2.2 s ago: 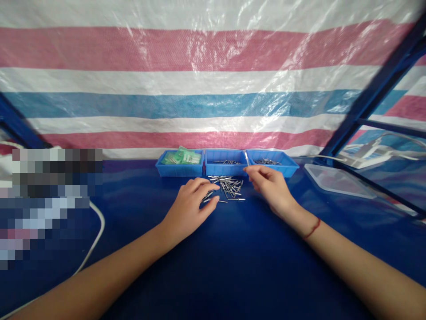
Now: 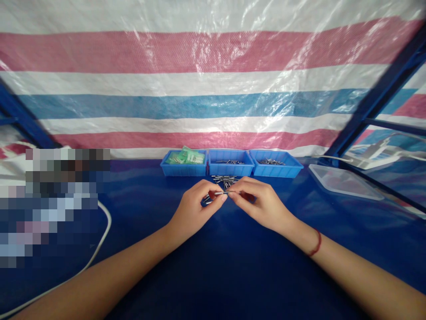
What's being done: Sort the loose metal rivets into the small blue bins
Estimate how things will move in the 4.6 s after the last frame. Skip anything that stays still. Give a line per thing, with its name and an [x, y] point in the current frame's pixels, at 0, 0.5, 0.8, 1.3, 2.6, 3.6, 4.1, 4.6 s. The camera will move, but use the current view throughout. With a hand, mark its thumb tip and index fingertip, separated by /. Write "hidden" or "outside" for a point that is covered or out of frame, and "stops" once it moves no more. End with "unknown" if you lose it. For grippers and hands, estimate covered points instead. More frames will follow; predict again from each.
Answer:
silver metal rivet: [223, 192] [255, 159] [267, 158] hidden hidden hidden hidden hidden
silver metal rivet: hidden hidden hidden [222, 190] [221, 193] [288, 157] hidden hidden
left hand: [223, 196]/[222, 197] [217, 198]/[218, 192] [214, 199]/[215, 201] [219, 192]/[220, 194] [222, 196]/[220, 197] [215, 200]/[216, 199] [218, 201]/[217, 202] [215, 198]/[218, 197]
right hand: [232, 195]/[227, 198] [251, 169]/[247, 174] [263, 164]/[261, 169] [251, 171]/[249, 175] [229, 195]/[227, 198] [286, 154]/[282, 162] [239, 181]/[242, 196] [232, 191]/[242, 208]

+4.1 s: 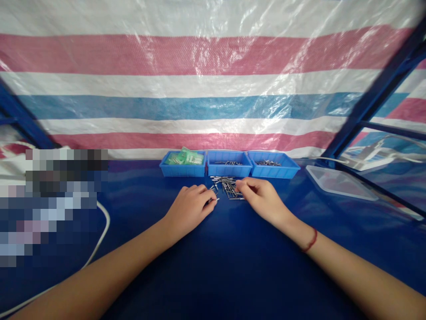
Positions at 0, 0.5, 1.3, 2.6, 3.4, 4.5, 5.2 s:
silver metal rivet: [216, 199] [217, 197] [224, 192] [268, 157] hidden hidden hidden
silver metal rivet: hidden hidden hidden [216, 206] [220, 198] [227, 190] hidden
left hand: [216, 201]/[216, 202] [213, 198]/[216, 197] [220, 197]/[223, 195] [215, 207]/[217, 203] [219, 199]/[221, 194] [218, 194]/[220, 194] [210, 197]/[213, 195]
right hand: [237, 181]/[240, 197] [230, 192]/[239, 208] [228, 193]/[228, 197] [263, 162]/[263, 167] [224, 202]/[222, 207] [231, 193]/[228, 192] [280, 154]/[279, 151]

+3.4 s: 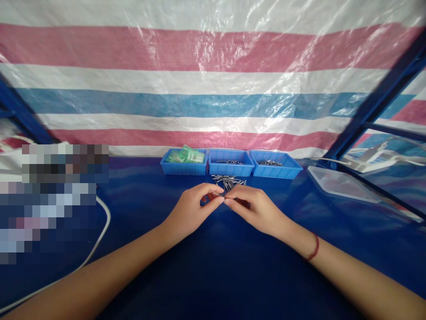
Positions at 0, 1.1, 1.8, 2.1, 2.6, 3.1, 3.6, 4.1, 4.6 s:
silver metal rivet: [222, 196] [229, 189] hidden hidden hidden hidden hidden hidden hidden
silver metal rivet: hidden hidden [216, 195] [218, 194] [224, 192] [226, 194] [221, 192] [282, 157] hidden
left hand: [221, 198]/[223, 193] [220, 193]/[222, 193] [211, 196]/[214, 194] [212, 193]/[214, 196] [218, 193]/[221, 195] [223, 200]/[225, 197] [221, 197]/[221, 195] [209, 194]/[208, 190] [215, 191]/[218, 192]
right hand: [226, 201]/[223, 206] [233, 192]/[231, 191] [283, 154]/[282, 150] [269, 164]/[266, 160] [230, 194]/[229, 190] [231, 195]/[228, 194] [227, 200]/[225, 206] [277, 157]/[276, 164] [231, 190]/[229, 187]

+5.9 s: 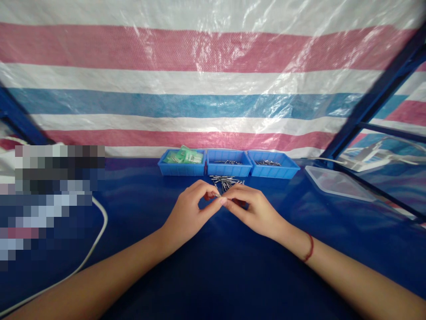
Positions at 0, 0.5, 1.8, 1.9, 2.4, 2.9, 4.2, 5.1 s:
silver metal rivet: [218, 194] [277, 156] hidden hidden hidden hidden hidden hidden
silver metal rivet: hidden [210, 190] [221, 193] [222, 193] [223, 193] [225, 189] hidden hidden
left hand: [221, 198]/[217, 199] [208, 195]/[207, 191] [221, 198]/[220, 187] [218, 195]/[220, 192] [218, 195]/[219, 196] [216, 193]/[218, 194] [235, 195]/[232, 198] [229, 185]/[229, 185]
right hand: [224, 202]/[220, 206] [275, 156]/[271, 163] [225, 199]/[223, 208] [225, 199]/[224, 208] [224, 201]/[221, 205] [234, 191]/[229, 190] [254, 174]/[249, 172] [232, 188]/[227, 189]

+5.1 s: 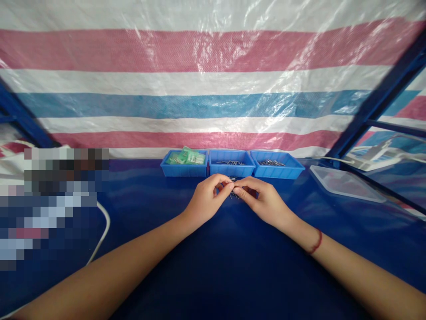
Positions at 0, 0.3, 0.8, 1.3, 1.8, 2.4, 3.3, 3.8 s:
silver metal rivet: hidden hidden hidden hidden hidden [234, 183] [229, 184] [275, 154]
left hand: [232, 186]/[232, 186] [231, 184]/[231, 185] [232, 186]/[233, 183] [217, 182]/[222, 179] [222, 189]/[222, 191] [230, 185]/[236, 186] [232, 186]/[232, 186] [227, 191]/[233, 187]
right hand: [234, 189]/[230, 190] [237, 186]/[237, 188] [243, 180]/[241, 181] [281, 159]/[280, 154] [258, 172]/[254, 169] [238, 185]/[234, 183] [239, 187]/[235, 189] [271, 160]/[269, 165]

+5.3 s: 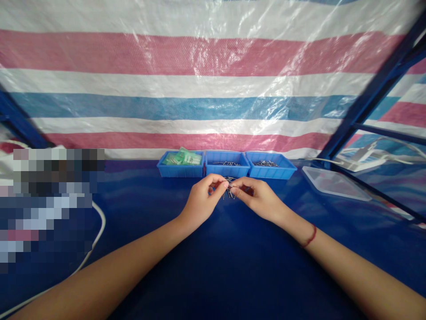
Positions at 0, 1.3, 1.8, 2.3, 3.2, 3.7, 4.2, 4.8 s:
silver metal rivet: hidden hidden hidden [225, 188] [227, 184] [231, 182] hidden hidden
silver metal rivet: hidden hidden [226, 200] [226, 200] [226, 200] [226, 200] [228, 203] [228, 190]
left hand: [226, 184]/[227, 185] [228, 197]/[221, 194] [219, 192]/[216, 195] [217, 183]/[221, 183] [224, 183]/[225, 184] [226, 186]/[228, 188] [224, 201]/[229, 199] [225, 191]/[228, 194]
right hand: [230, 189]/[229, 193] [273, 160]/[274, 154] [235, 189]/[231, 187] [233, 188]/[229, 191] [229, 189]/[227, 192] [235, 184]/[234, 184] [274, 157]/[275, 154] [233, 194]/[230, 192]

